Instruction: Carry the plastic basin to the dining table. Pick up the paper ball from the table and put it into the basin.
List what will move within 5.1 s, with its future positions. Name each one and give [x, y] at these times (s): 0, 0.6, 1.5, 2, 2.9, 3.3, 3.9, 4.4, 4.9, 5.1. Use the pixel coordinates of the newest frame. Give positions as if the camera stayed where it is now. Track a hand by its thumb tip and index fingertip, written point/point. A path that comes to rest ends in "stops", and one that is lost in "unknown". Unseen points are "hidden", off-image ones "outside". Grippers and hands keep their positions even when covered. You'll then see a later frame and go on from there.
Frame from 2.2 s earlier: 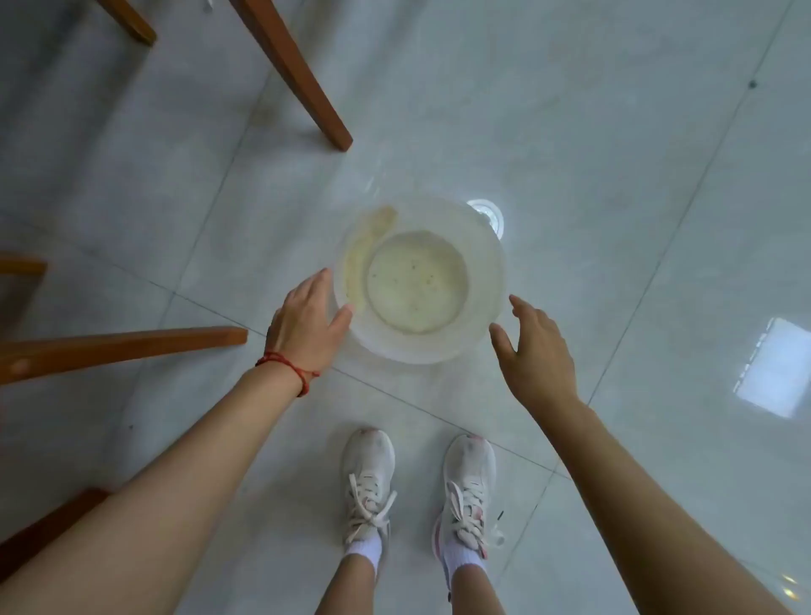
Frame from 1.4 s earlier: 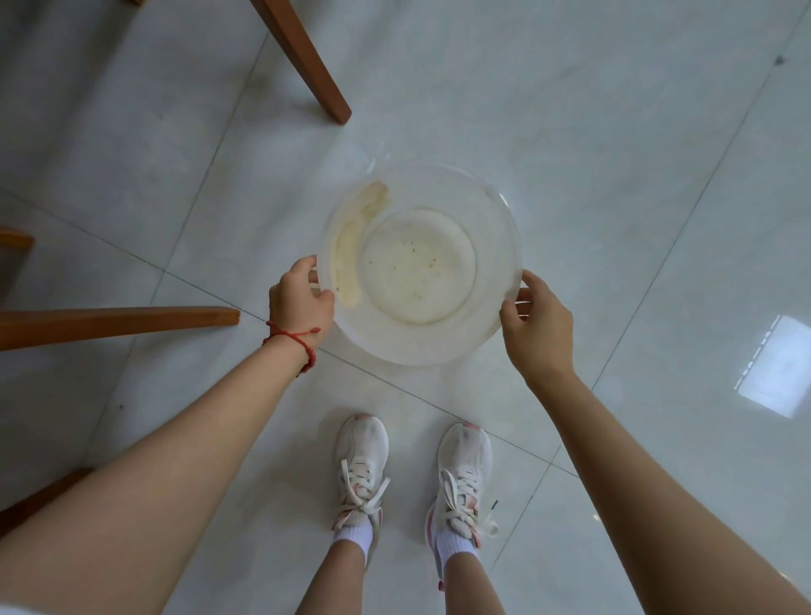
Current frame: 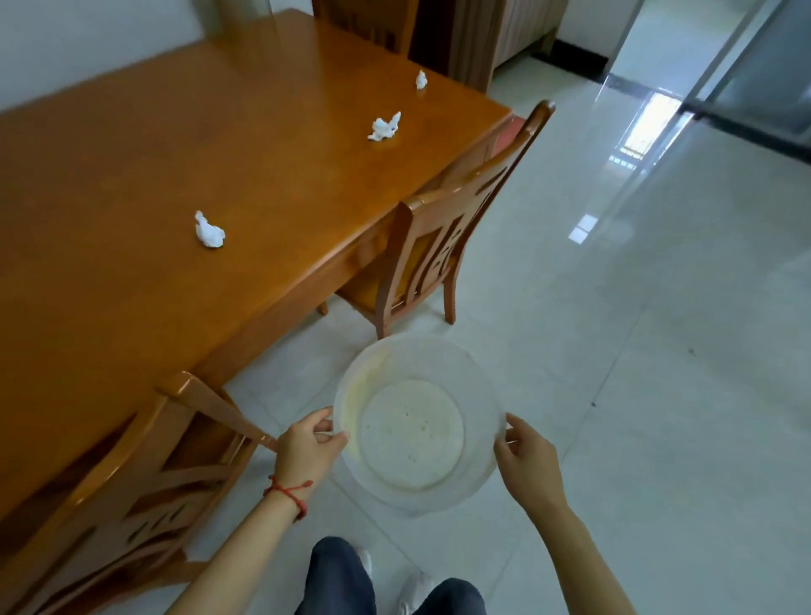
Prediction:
translucent plastic basin: [418, 424] [383, 372] [362, 335] [342, 334] [338, 340] [338, 340] [341, 339] [342, 339] [339, 341] [338, 344]
crumpled white paper ball: [209, 232] [209, 232] [209, 232] [209, 232] [209, 232] [209, 232] [211, 236] [234, 242] [243, 250] [285, 282]
left hand: [346, 433]/[332, 405] [316, 384]/[312, 380] [313, 386]/[305, 385] [299, 385]/[280, 377] [295, 393]/[280, 384] [295, 395]/[276, 386] [299, 398]/[279, 393] [303, 399]/[284, 392] stops
right hand: [495, 420]/[486, 418] [450, 354]/[442, 341] [405, 291]/[393, 288] [386, 290]/[375, 285] [316, 261]/[309, 260] [232, 215]/[226, 211] [201, 236]/[188, 231] [232, 239]/[221, 238] [237, 249]/[236, 243] [281, 281]/[274, 273]

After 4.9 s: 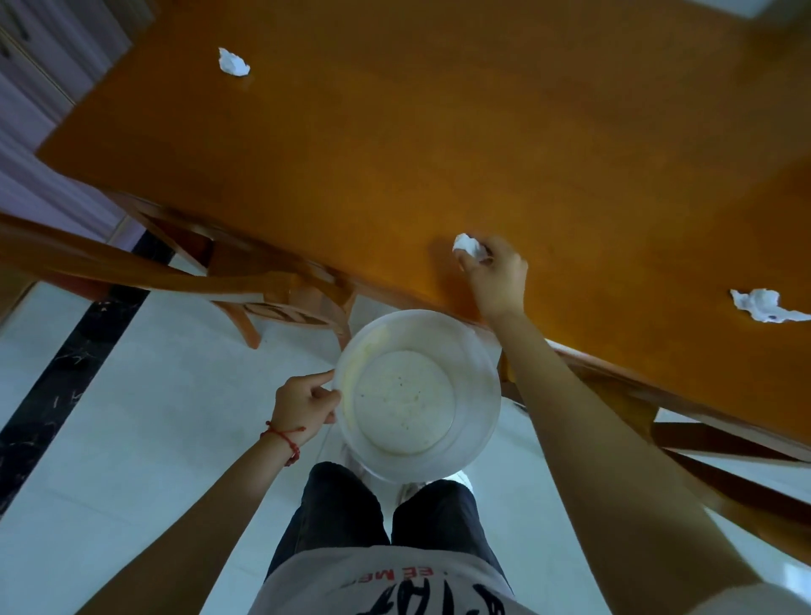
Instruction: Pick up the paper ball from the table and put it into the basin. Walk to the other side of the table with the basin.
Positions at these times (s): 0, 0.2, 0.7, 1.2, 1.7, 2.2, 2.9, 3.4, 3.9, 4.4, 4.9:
translucent plastic basin: [414, 397] [409, 398] [405, 421] [393, 458] [349, 486] [250, 480] [168, 456] [105, 426] outside outside outside
crumpled white paper ball: [469, 247] [452, 309] [398, 418] [387, 453] [344, 480] [247, 469] [168, 448] [107, 419] outside outside outside
left hand: [336, 392]/[342, 363] [333, 395]/[342, 367] [326, 413]/[330, 384] [311, 456]/[314, 422] [262, 489]/[263, 452] [161, 463]/[182, 429] [80, 440]/[102, 405] [22, 407]/[49, 376] outside outside outside
right hand: [459, 248]/[469, 239] [443, 313]/[452, 298] [441, 406]/[457, 378] [478, 466]/[488, 439] [439, 490]/[438, 469] [337, 510]/[345, 488] [253, 483]/[264, 463] [184, 459]/[198, 440] [61, 427]/[81, 410] [27, 368]/[55, 354] outside/[15, 299]

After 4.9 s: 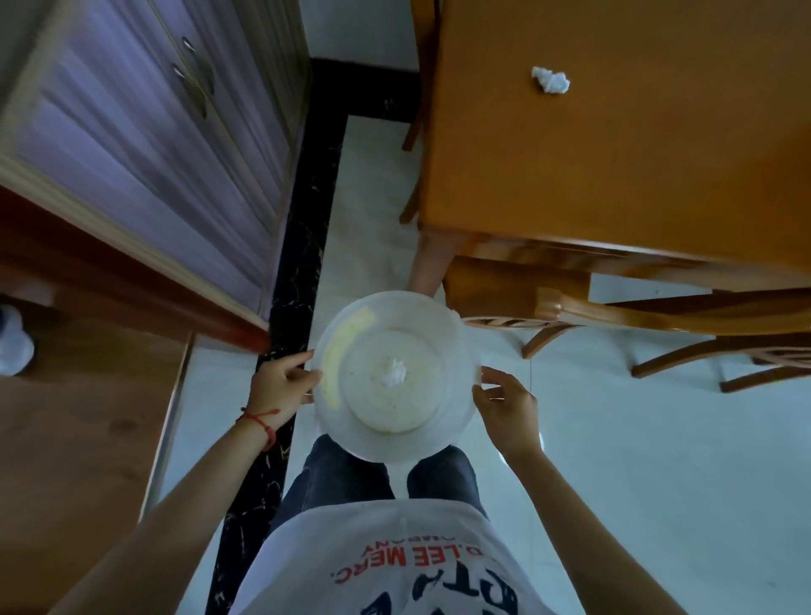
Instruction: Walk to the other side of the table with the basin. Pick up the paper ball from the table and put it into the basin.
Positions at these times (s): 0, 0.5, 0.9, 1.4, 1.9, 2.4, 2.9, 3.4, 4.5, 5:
translucent plastic basin: [395, 377] [329, 309] [320, 244] [319, 186] [332, 117] [351, 84] [361, 94] [365, 96] [366, 93] [352, 100]
crumpled white paper ball: [394, 373] [327, 306] [320, 242] [320, 186] [329, 116] [349, 84] [362, 94] [370, 99] [366, 97] [344, 99]
crumpled white paper ball: [551, 81] [551, 81] [551, 81] [551, 81] [551, 81] [551, 81] [551, 81] [543, 80] hidden [325, 129]
left hand: [320, 373]/[315, 347] [254, 295]/[259, 271] [246, 236]/[246, 219] [246, 169]/[246, 157] [265, 105]/[266, 95] [287, 76]/[290, 69] [296, 68]/[297, 61] [299, 70]/[297, 63] [298, 73]/[301, 68] [283, 80]/[285, 70]
right hand: [477, 385]/[478, 370] [407, 325]/[414, 313] [395, 250]/[397, 243] [393, 191]/[395, 184] [399, 123]/[398, 121] [417, 86]/[412, 85] [469, 60]/[478, 55] [536, 69]/[547, 63] [375, 61]/[381, 52] [418, 76]/[434, 64]

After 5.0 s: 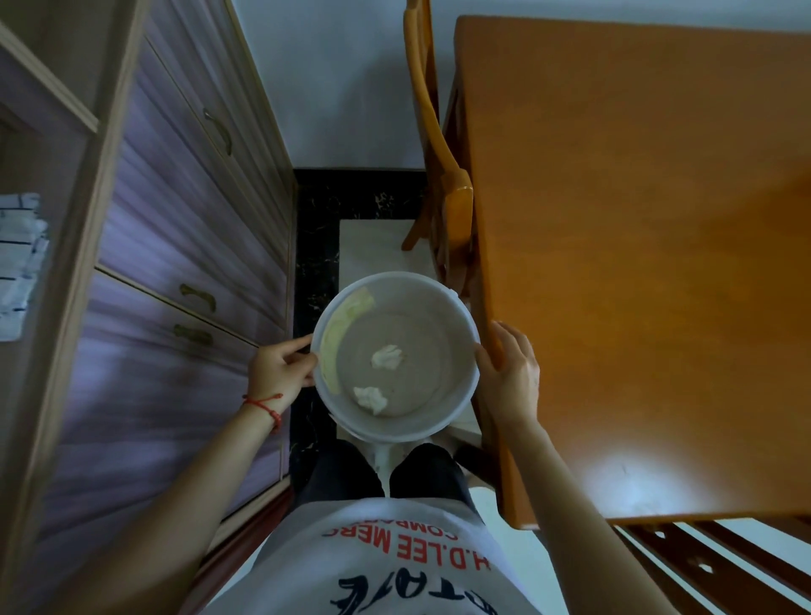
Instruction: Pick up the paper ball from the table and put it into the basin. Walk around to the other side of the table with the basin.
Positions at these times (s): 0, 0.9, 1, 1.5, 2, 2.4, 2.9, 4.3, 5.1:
translucent plastic basin: [395, 358] [371, 459] [372, 474] [382, 531] outside outside outside outside outside
crumpled white paper ball: [387, 358] [364, 459] [365, 476] [375, 529] outside outside outside outside outside
crumpled white paper ball: [370, 399] [348, 509] [348, 527] [346, 577] outside outside outside outside outside
left hand: [315, 356]/[313, 333] [285, 462]/[278, 433] [285, 478]/[278, 448] [296, 514]/[297, 480] [323, 565]/[329, 526] outside/[402, 596] outside outside outside
right hand: [479, 345]/[491, 321] [457, 457]/[453, 440] [458, 471]/[453, 454] [468, 553]/[467, 531] outside outside outside outside outside

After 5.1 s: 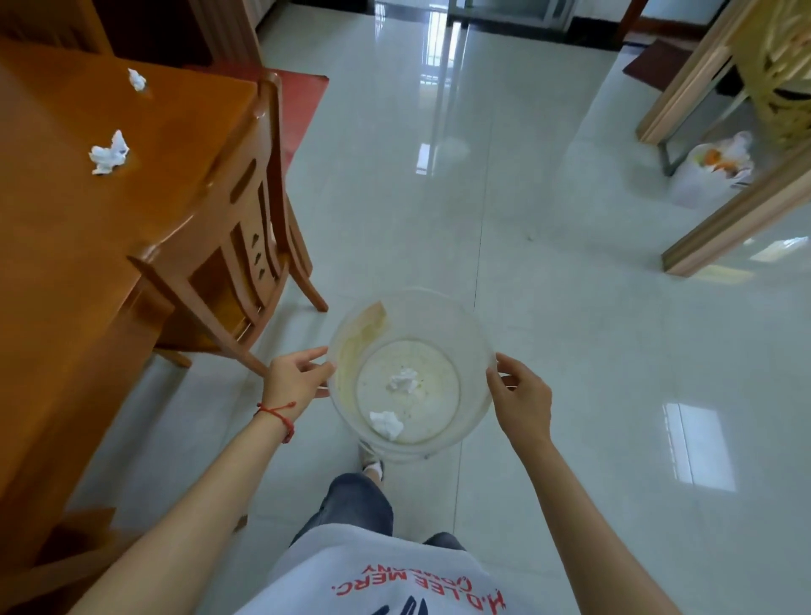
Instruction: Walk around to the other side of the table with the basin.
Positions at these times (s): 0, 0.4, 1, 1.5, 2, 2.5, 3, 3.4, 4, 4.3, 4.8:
translucent plastic basin: [411, 373] [401, 244] [408, 129] [386, 70] [343, 27] [304, 8] [270, 15] [237, 14] [210, 12] [210, 19] [208, 32]
crumpled white paper ball: [404, 380] [395, 247] [403, 133] [383, 77] [340, 33] [306, 11] [273, 18] [239, 16] [215, 13] [217, 21] [215, 35]
crumpled white paper ball: [387, 425] [379, 281] [398, 160] [385, 100] [347, 52] [322, 24] [294, 25] [261, 21] [239, 11] [239, 16] [235, 29]
left hand: [335, 362]/[324, 344] [335, 239]/[328, 228] [353, 133]/[342, 129] [339, 78]/[325, 80] [303, 37]/[289, 42] [281, 26]/[267, 34] [262, 39]/[252, 48] [238, 41]/[231, 52] [238, 37]/[237, 50] [240, 36]/[238, 47] [240, 46]/[240, 57]
right hand: [491, 364]/[489, 353] [468, 233]/[471, 231] [462, 110]/[459, 108] [429, 46]/[427, 48] [380, 4]/[377, 6] outside outside outside outside outside/[170, 3] [174, 14]/[165, 22]

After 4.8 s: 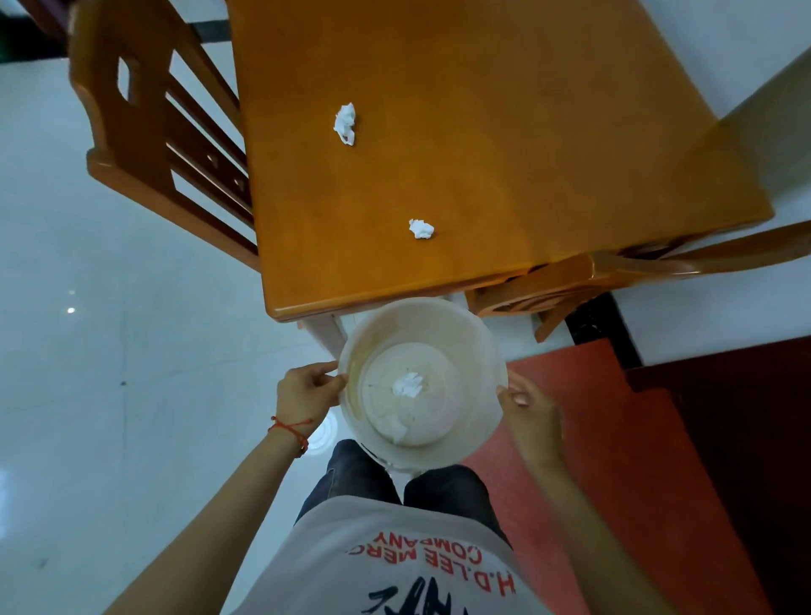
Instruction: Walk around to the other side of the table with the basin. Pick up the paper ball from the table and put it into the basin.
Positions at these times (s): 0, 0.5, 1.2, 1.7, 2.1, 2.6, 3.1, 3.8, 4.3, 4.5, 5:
translucent plastic basin: [422, 384] [425, 374] [416, 374] [413, 376] [409, 377] [378, 389] [312, 409] [221, 394] [201, 353] [203, 338] [206, 315]
crumpled white paper ball: [408, 384] [414, 375] [405, 370] [402, 372] [400, 375] [374, 390] [314, 408] [223, 394] [205, 354] [207, 339] [208, 317]
crumpled white paper ball: [393, 427] [406, 418] [402, 414] [402, 416] [403, 420] [382, 436] [321, 456] [233, 439] [218, 392] [217, 378] [214, 353]
small white paper ball: [421, 228] [421, 228] [421, 228] [424, 239] [406, 305] [370, 354] [306, 373] [215, 362] [194, 327] [198, 314] [200, 290]
left hand: [344, 374]/[344, 365] [346, 378]/[347, 369] [335, 385]/[335, 375] [333, 392]/[333, 381] [334, 396]/[331, 385] [301, 426]/[297, 419] [228, 463]/[223, 453] [131, 447]/[126, 442] [119, 398]/[111, 398] [121, 378]/[115, 376] [128, 347]/[125, 345]
right hand: [500, 387]/[501, 367] [498, 363]/[495, 348] [425, 234]/[427, 212] [418, 238]/[409, 227] [399, 306]/[390, 292] [381, 325]/[374, 301] [341, 301]/[338, 276] [299, 261]/[300, 240] [294, 223]/[293, 205] [297, 211]/[295, 192] [315, 145]/[317, 127]

